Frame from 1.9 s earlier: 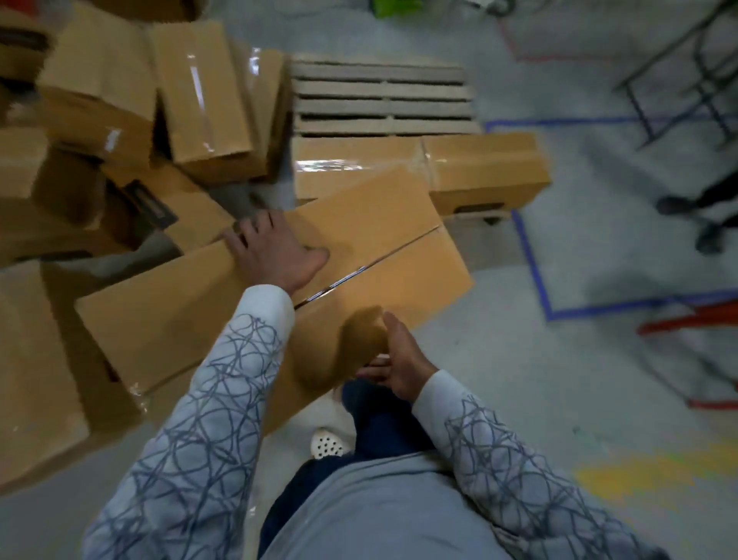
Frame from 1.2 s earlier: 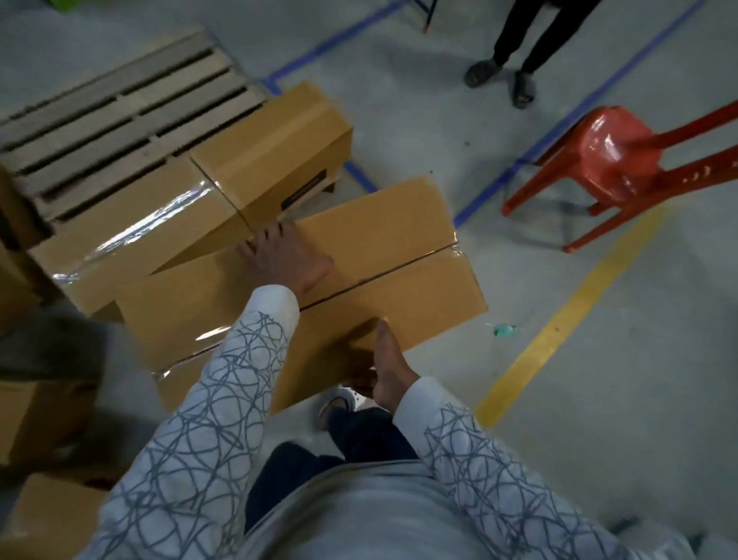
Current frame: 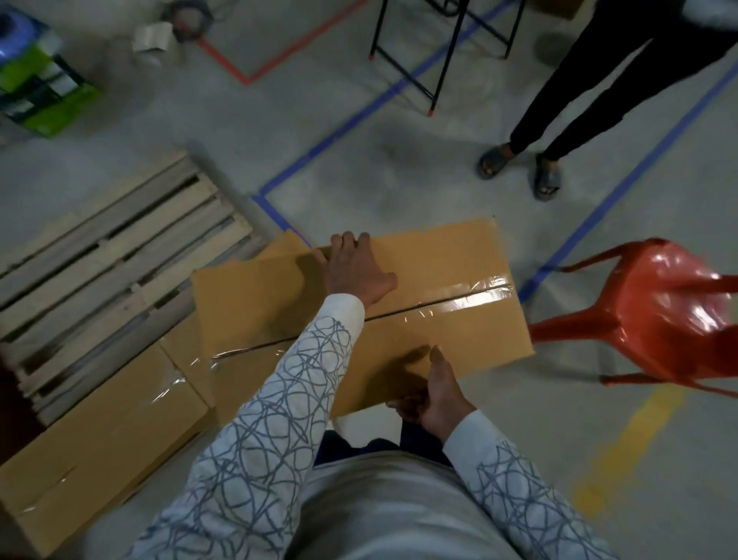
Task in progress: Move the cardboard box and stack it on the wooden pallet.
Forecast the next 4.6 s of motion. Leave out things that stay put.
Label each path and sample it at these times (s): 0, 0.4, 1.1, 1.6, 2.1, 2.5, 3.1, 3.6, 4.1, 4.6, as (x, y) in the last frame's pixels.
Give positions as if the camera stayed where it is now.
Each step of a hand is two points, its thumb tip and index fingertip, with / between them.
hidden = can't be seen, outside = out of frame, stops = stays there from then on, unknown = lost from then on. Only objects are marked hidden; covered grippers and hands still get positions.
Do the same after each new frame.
cardboard box with dark taped seam: (363, 318) (378, 205) (310, 76) outside (199, 27) (160, 54) (92, 83) (108, 165) (182, 236) (192, 246)
left hand: (393, 278)/(366, 240) (391, 160)/(357, 132) (305, 27)/(266, 14) outside (159, 12)/(121, 34) (116, 48)/(86, 82) (102, 90)/(106, 136) (133, 179)/(138, 220) (200, 245)/(205, 269) (215, 248)/(225, 273)
right hand: (434, 343)/(417, 375) (441, 213)/(435, 240) (357, 69)/(363, 101) outside/(308, 21) outside/(237, 16) (160, 17)/(179, 36) (79, 60)/(85, 60) (93, 148)/(81, 131) (165, 228)/(152, 215) (186, 231)/(176, 220)

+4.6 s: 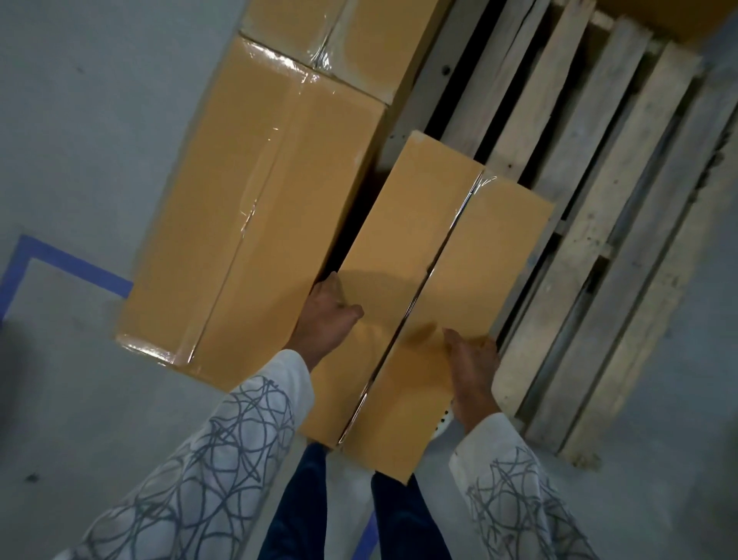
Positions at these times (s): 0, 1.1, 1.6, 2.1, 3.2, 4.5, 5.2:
cardboard box with dark taped seam: (417, 298) (404, 275) (399, 276) (393, 289) (376, 293) (382, 281) (383, 288)
left hand: (360, 310)/(332, 273) (320, 412)/(299, 403) (298, 412)/(298, 398) (290, 381)/(279, 370) (260, 403)/(270, 387) (289, 410)/(283, 384) (299, 393)/(261, 375)
right hand: (443, 322)/(485, 335) (407, 331)/(456, 312) (400, 364)/(453, 333) (365, 262)/(391, 221) (378, 157)/(408, 120) (341, 312)/(357, 269) (358, 344)/(373, 302)

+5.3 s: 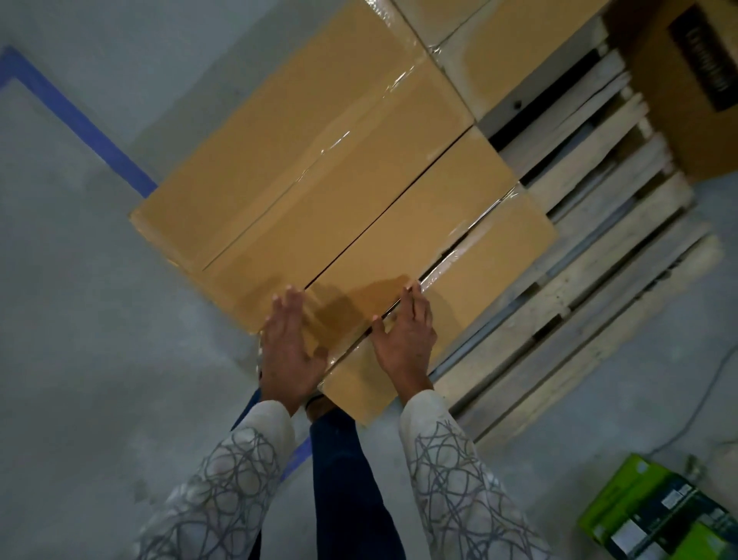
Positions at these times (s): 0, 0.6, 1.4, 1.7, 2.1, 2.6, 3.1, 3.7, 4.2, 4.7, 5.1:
left hand: (320, 351)/(299, 294) (306, 342)/(336, 290) (256, 471)/(267, 366) outside outside unknown
right hand: (377, 316)/(405, 288) (390, 343)/(442, 330) (318, 437)/(375, 380) outside outside outside unknown

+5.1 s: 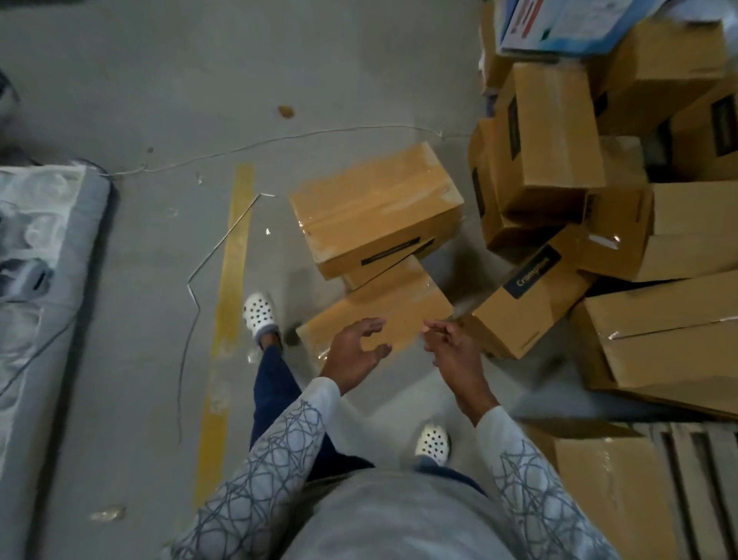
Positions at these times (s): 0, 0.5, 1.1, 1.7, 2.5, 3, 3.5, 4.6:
cardboard box with pale scuffed patches: (377, 210) (377, 210) (391, 216) (345, 301) outside outside outside outside
left hand: (389, 348)/(384, 323) (331, 203)/(336, 198) (357, 178)/(361, 169) (326, 230)/(346, 208) outside outside outside unknown
right hand: (423, 329)/(421, 322) (361, 213)/(369, 213) (377, 207)/(388, 229) (307, 320)/(299, 342) outside outside outside unknown

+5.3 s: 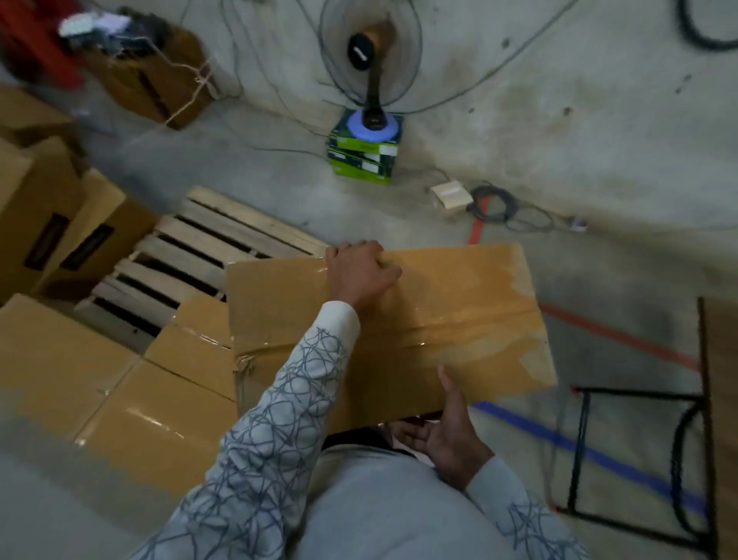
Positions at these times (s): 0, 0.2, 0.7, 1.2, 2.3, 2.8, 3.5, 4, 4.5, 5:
cardboard box with pale scuffed patches: (392, 337) (405, 274) (395, 200) (323, 187) (154, 112) (144, 198) (109, 240) (101, 217) (123, 212) (134, 222)
left hand: (397, 268)/(382, 256) (389, 214)/(372, 202) (365, 156)/(337, 160) (285, 151)/(253, 163) (156, 118)/(137, 139) (148, 213)/(135, 226) (124, 266)/(109, 275) (106, 237)/(94, 246) (126, 231)/(115, 244) (130, 236)/(123, 255)
right hand: (435, 368)/(409, 397) (437, 302)/(423, 336) (433, 200)/(435, 237) (353, 166)/(363, 190) (141, 99)/(162, 105) (134, 186)/(141, 182) (102, 227)/(114, 219) (107, 206)/(120, 201) (130, 200)/(133, 192) (126, 209)/(142, 202)

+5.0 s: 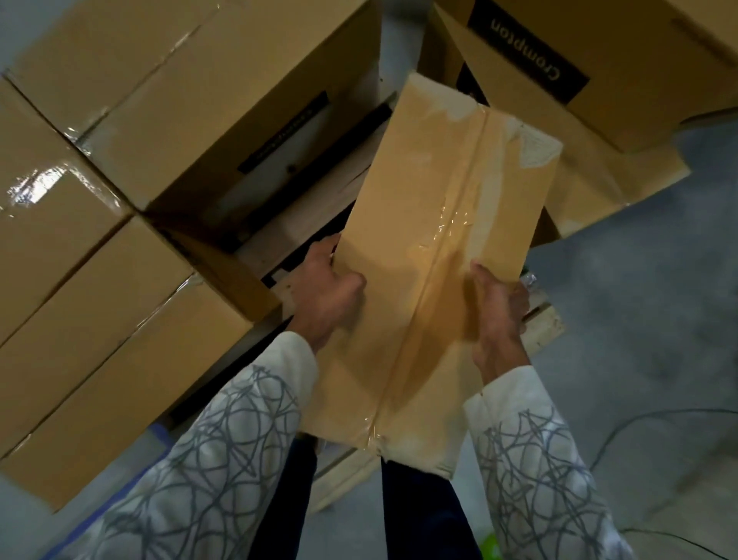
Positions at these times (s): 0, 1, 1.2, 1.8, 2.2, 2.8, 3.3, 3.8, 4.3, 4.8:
cardboard box with pale scuffed patches: (432, 275) (431, 261) (433, 258) (406, 268) (391, 271) (376, 232) (396, 220) (345, 136) (308, 166) (307, 178)
left hand: (363, 279)/(344, 236) (366, 260)/(348, 248) (372, 257)/(352, 245) (316, 362)/(290, 365) (307, 369)/(303, 376) (262, 323)/(259, 331) (267, 337)/(268, 344) (169, 208)/(199, 245) (167, 219)/(165, 239) (163, 234)/(165, 240)
right hand: (480, 262)/(509, 279) (449, 318)/(478, 333) (456, 285)/(488, 305) (421, 277)/(430, 235) (400, 137)/(439, 98) (422, 96)/(470, 73) (466, 39)/(516, 26) (440, 9)/outside (384, 71)/(424, 50) (397, 80)/(438, 53)

